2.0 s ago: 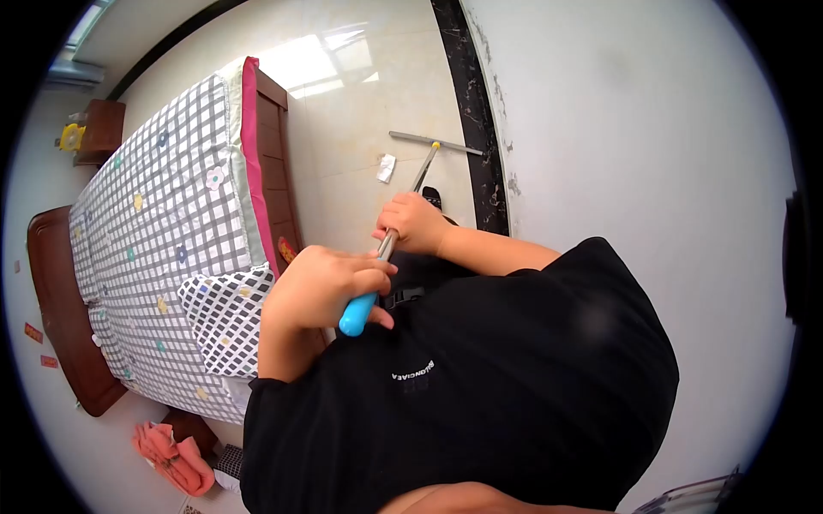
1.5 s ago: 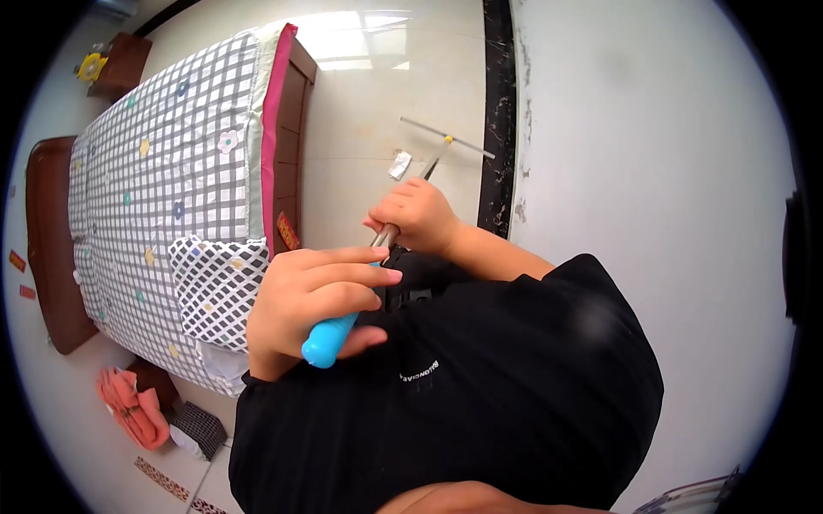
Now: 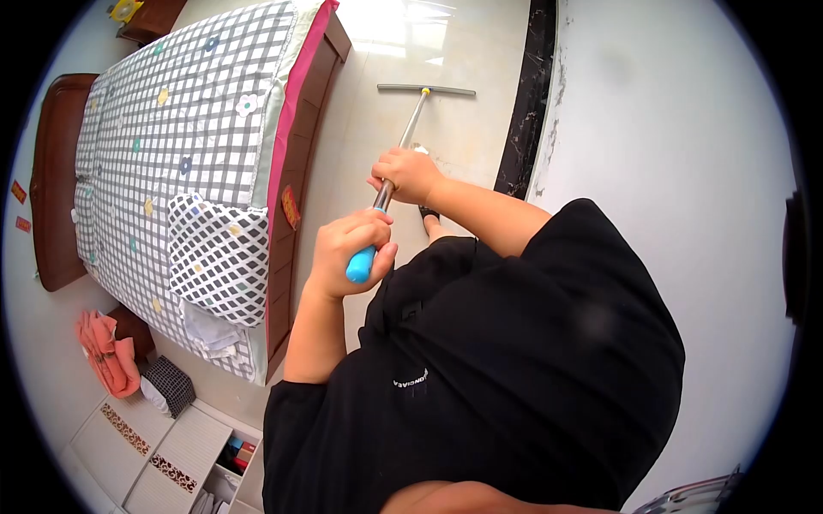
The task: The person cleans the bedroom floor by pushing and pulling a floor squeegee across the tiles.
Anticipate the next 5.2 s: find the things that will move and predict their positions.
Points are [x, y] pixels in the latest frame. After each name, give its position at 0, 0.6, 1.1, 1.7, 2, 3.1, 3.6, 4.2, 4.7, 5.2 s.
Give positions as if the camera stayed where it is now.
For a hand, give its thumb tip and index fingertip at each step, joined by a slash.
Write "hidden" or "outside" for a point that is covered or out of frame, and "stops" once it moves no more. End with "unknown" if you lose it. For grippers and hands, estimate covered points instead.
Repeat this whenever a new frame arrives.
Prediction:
floor squeegee with metal pole and blue grip: [406, 136] [370, 318] [336, 280] [331, 134] [327, 128] [296, 252] [330, 365] [382, 390] [462, 255] [481, 222]
crumpled white tissue: [422, 150] [402, 237] [414, 193] stops
left hand: [387, 241]/[380, 243] [355, 425]/[345, 426] [328, 393]/[318, 399] [327, 234]/[315, 234] [326, 227]/[314, 228] [306, 348]/[304, 350] [347, 448]/[338, 452] [391, 481]/[376, 480] [444, 359]/[433, 361] [452, 313]/[444, 314]
right hand: [373, 180]/[385, 179] [341, 337]/[352, 332] [321, 301]/[329, 297] [322, 174]/[329, 169] [320, 170]/[327, 165] [304, 300]/[310, 284] [339, 389]/[348, 372] [365, 401]/[381, 390] [414, 265]/[431, 262] [431, 240]/[447, 237]

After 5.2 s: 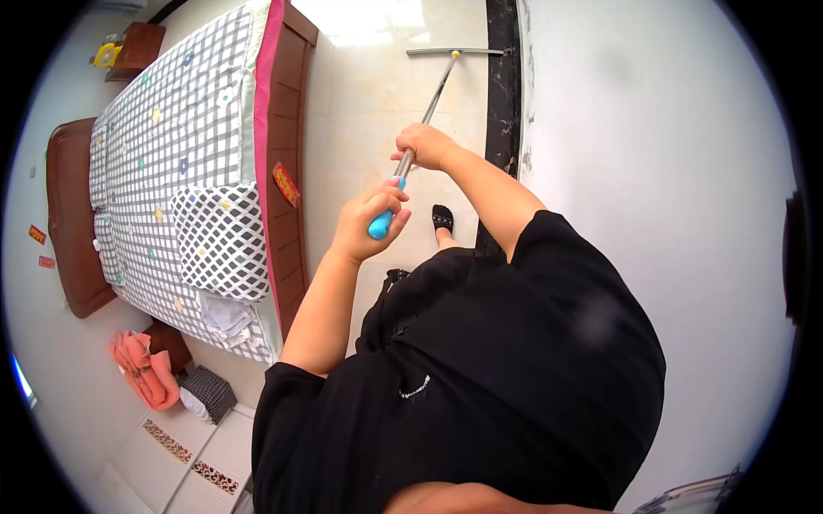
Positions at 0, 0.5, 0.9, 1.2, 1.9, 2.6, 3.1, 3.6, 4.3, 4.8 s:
floor squeegee with metal pole and blue grip: [427, 116] [393, 221] [354, 325] [348, 353] [349, 311] [366, 87] [385, 87] [379, 179] [334, 317] [305, 156]
crumpled white tissue: [410, 153] [410, 153] [364, 295] [357, 337] [407, 192] stops
left hand: [407, 211]/[395, 211] [360, 322]/[350, 325] [321, 405]/[316, 407] [309, 428]/[303, 425] [299, 410]/[295, 403] [395, 201]/[381, 185] [410, 192]/[395, 172] [355, 339]/[337, 293] [303, 443]/[298, 419] [334, 253]/[320, 258]
right hand: [392, 157]/[409, 151] [359, 251]/[375, 246] [326, 337]/[343, 330] [316, 355]/[333, 349] [310, 322]/[329, 316] [362, 133]/[360, 120] [382, 133]/[382, 121] [359, 224]/[370, 216] [325, 336]/[332, 324] [326, 185]/[310, 185]

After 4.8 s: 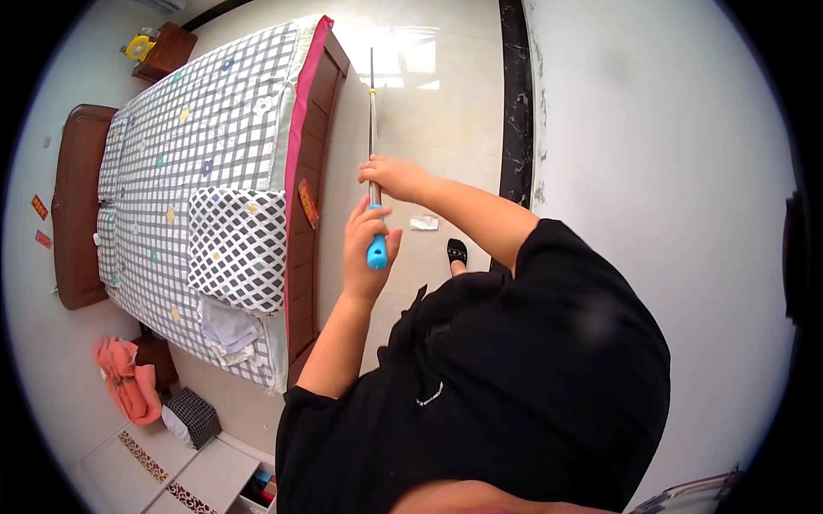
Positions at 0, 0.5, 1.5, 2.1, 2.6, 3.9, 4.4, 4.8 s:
floor squeegee with metal pole and blue grip: [373, 146] [389, 107] [523, 142] [471, 279] [420, 380] [490, 292] [453, 335] [398, 399]
left hand: [399, 235]/[387, 236] [431, 171]/[416, 165] [504, 198]/[491, 192] [409, 383]/[399, 361] [339, 467]/[333, 452] [460, 373]/[462, 365] [411, 419]/[411, 413] [330, 463]/[329, 455]
right hand: [378, 185]/[364, 183] [393, 142]/[385, 144] [484, 169]/[488, 156] [423, 289]/[434, 283] [368, 375]/[378, 369] [462, 300]/[463, 288] [427, 341]/[429, 336] [363, 402]/[369, 395]

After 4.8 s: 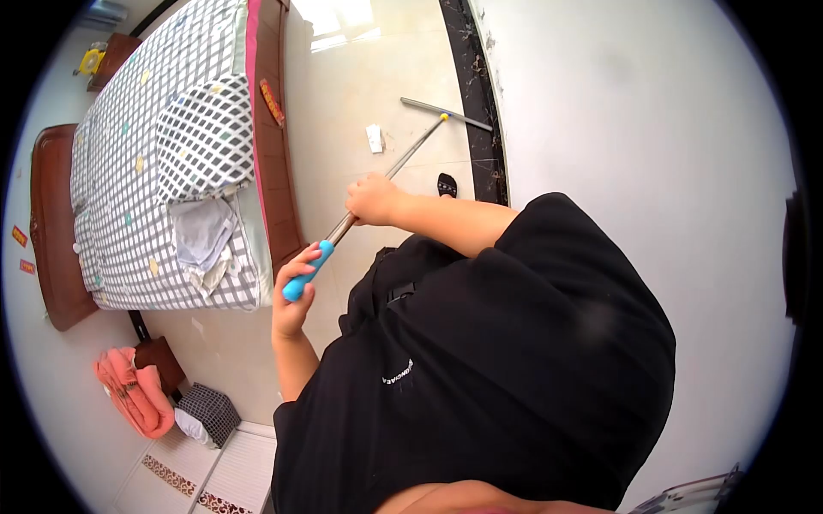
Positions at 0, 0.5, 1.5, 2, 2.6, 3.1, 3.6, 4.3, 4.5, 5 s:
floor squeegee with metal pole and blue grip: [395, 168] [375, 192] [356, 83] [358, 192] [352, 308] [316, 169] [327, 82] [282, 136] [277, 178] [286, 250]
crumpled white tissue: [374, 137] [374, 137] [374, 137] [374, 137] [377, 200] [374, 189] stops
left hand: [315, 285]/[311, 271] [303, 336]/[288, 331] [386, 152]/[375, 156] [387, 301]/[377, 313] [390, 417]/[378, 429] [363, 270]/[351, 279] [353, 138]/[341, 144] [312, 201]/[305, 211] [317, 252]/[314, 264] [334, 343]/[336, 357]
right hand: [356, 224]/[362, 211] [344, 239]/[333, 235] [365, 129]/[360, 129] [370, 235]/[366, 235] [369, 324]/[366, 326] [343, 193]/[334, 197] [348, 110]/[339, 111] [312, 172]/[307, 171] [314, 216]/[308, 215] [338, 285]/[333, 283]

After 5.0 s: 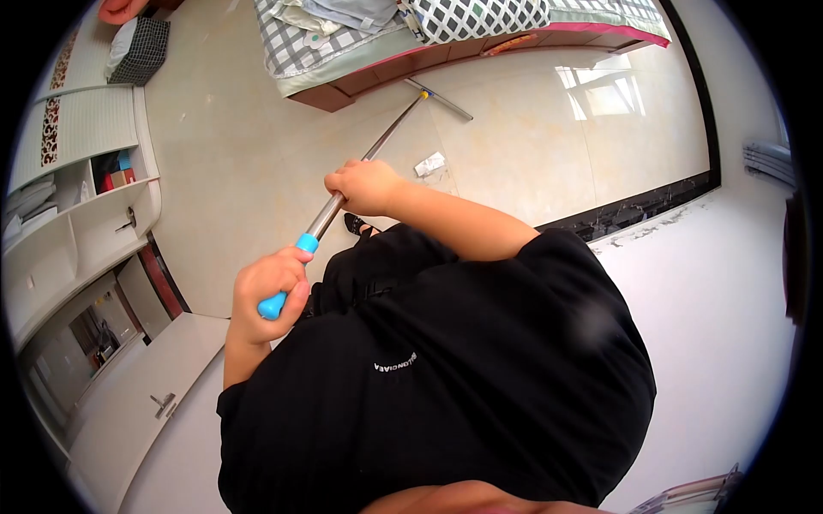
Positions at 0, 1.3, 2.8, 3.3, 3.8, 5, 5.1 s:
floor squeegee with metal pole and blue grip: [373, 152] [350, 147] [413, 133] [468, 143] [344, 209] [296, 258] [294, 260]
left hand: [303, 282]/[292, 294] [300, 287]/[281, 293] [343, 260]/[326, 266] [397, 225]/[385, 230] [249, 281]/[240, 285] [108, 424]/[112, 426] [99, 436]/[100, 432]
right hand: [341, 202]/[340, 195] [330, 199]/[328, 193] [375, 176]/[374, 166] [420, 164]/[421, 158] [315, 210]/[316, 205] [264, 275]/[265, 269] [263, 279]/[263, 272]

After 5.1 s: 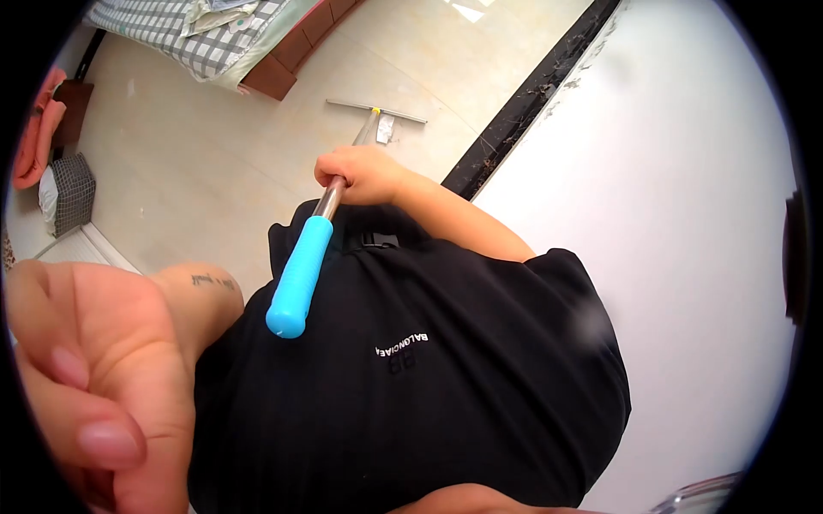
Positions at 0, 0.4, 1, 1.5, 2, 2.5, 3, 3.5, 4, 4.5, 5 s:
floor squeegee with metal pole and blue grip: [360, 139] [358, 145] [434, 136] [545, 104] [550, 107] [541, 132] [487, 178] [361, 237] [336, 273] [397, 254] [497, 256]
crumpled white tissue: [385, 128] [385, 128] [409, 128] [392, 132] [382, 135] [376, 136] stops
right hand: [333, 192]/[328, 183] [333, 197]/[328, 189] [366, 194]/[368, 184] [492, 119]/[491, 107] [506, 113]/[503, 104] [485, 133]/[487, 128] [421, 170]/[422, 167] [302, 222]/[304, 215] [278, 250]/[270, 247] [320, 229]/[324, 223] [395, 207]/[426, 200]

